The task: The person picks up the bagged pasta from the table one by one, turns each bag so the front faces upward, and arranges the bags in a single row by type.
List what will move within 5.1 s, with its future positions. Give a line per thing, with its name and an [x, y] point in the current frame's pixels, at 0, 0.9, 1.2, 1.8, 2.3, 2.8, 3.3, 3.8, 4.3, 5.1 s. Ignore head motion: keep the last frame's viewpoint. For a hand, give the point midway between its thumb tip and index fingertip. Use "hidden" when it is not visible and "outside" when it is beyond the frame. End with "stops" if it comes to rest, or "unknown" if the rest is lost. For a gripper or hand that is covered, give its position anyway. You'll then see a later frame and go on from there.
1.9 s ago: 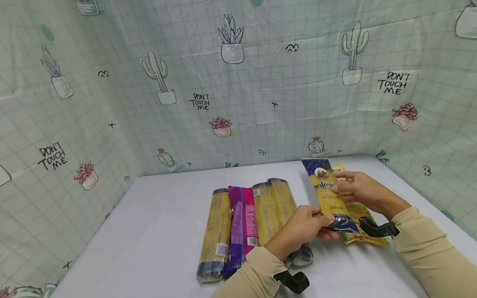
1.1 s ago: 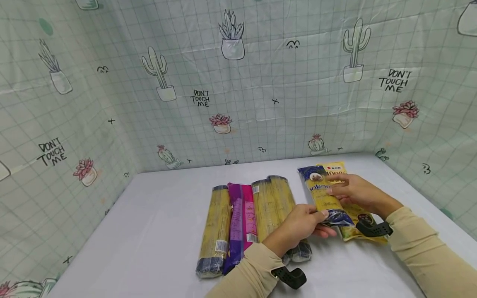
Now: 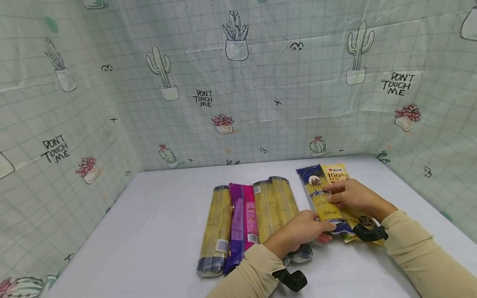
clear La Sicilia spaghetti bag with navy ends: [288, 213] [288, 213] [288, 213] [288, 213] [288, 213] [288, 213] [290, 218] [292, 216] [292, 215] [291, 203]
left hand: [333, 223] [331, 229] [325, 220] [299, 208] [280, 202] [282, 208] [286, 208] [285, 210] [284, 214] [291, 200]
right hand: [322, 192] [325, 186] [319, 188] [306, 194] [298, 205] [293, 210] [290, 210] [296, 206] [298, 203] [298, 194]

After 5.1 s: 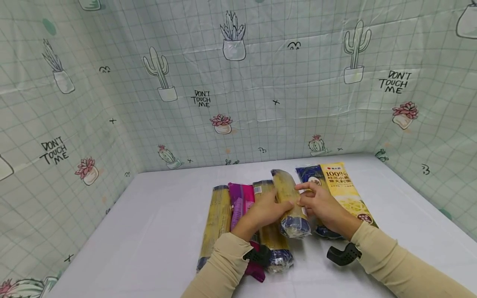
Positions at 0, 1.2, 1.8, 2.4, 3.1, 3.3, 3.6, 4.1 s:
clear La Sicilia spaghetti bag with navy ends: [289, 202] [286, 191] [298, 198] [302, 195] [305, 192] stops
left hand: [290, 199] [285, 182] [301, 190] [297, 192] [298, 198] [299, 199] [301, 200] [304, 205]
right hand: [297, 193] [296, 186] [296, 192] [304, 184] [309, 182] [311, 180] [309, 179] [303, 183]

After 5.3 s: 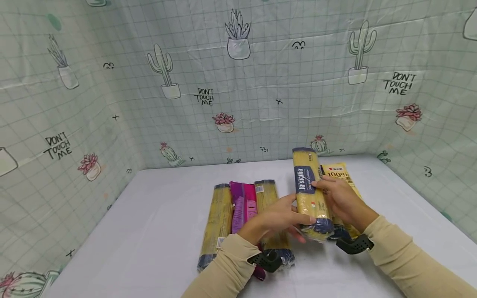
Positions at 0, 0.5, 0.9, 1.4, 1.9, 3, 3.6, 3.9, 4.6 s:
clear La Sicilia spaghetti bag with navy ends: [311, 193] [307, 191] [305, 191] [303, 192] [303, 191] [301, 196] [300, 199] stops
left hand: [315, 208] [313, 205] [310, 203] [309, 205] [306, 203] [301, 209] [304, 213] [306, 216] [303, 217]
right hand: [312, 178] [310, 173] [306, 167] [307, 168] [308, 169] [305, 174] [305, 176] stops

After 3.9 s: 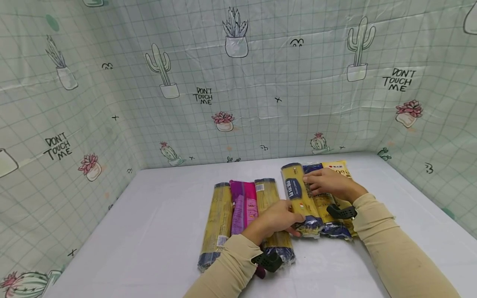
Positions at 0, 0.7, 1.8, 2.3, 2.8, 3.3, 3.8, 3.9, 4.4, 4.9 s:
left hand: [305, 214] [303, 215] [288, 206] [282, 219] [272, 230] [265, 233] [269, 233] [269, 234] [270, 232] [270, 230]
right hand: [304, 177] [306, 177] [290, 181] [279, 191] [277, 197] [274, 198] [272, 197] [273, 197] [276, 207] [278, 207]

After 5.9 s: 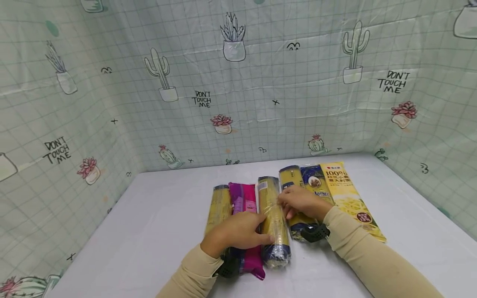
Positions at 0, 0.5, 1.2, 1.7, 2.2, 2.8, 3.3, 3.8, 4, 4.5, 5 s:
clear La Sicilia spaghetti bag with navy ends: [274, 219] [273, 208] [273, 198] [272, 200] [272, 199] [271, 197] [270, 193] [269, 192] [271, 192] [276, 191] [277, 191]
left hand: [272, 231] [275, 211] [269, 203] [268, 204] [267, 204] [266, 201] [264, 195] [265, 196] [267, 198] [273, 203] [277, 206]
right hand: [280, 203] [281, 194] [284, 186] [283, 186] [283, 187] [283, 186] [281, 184] [279, 180] [280, 179] stops

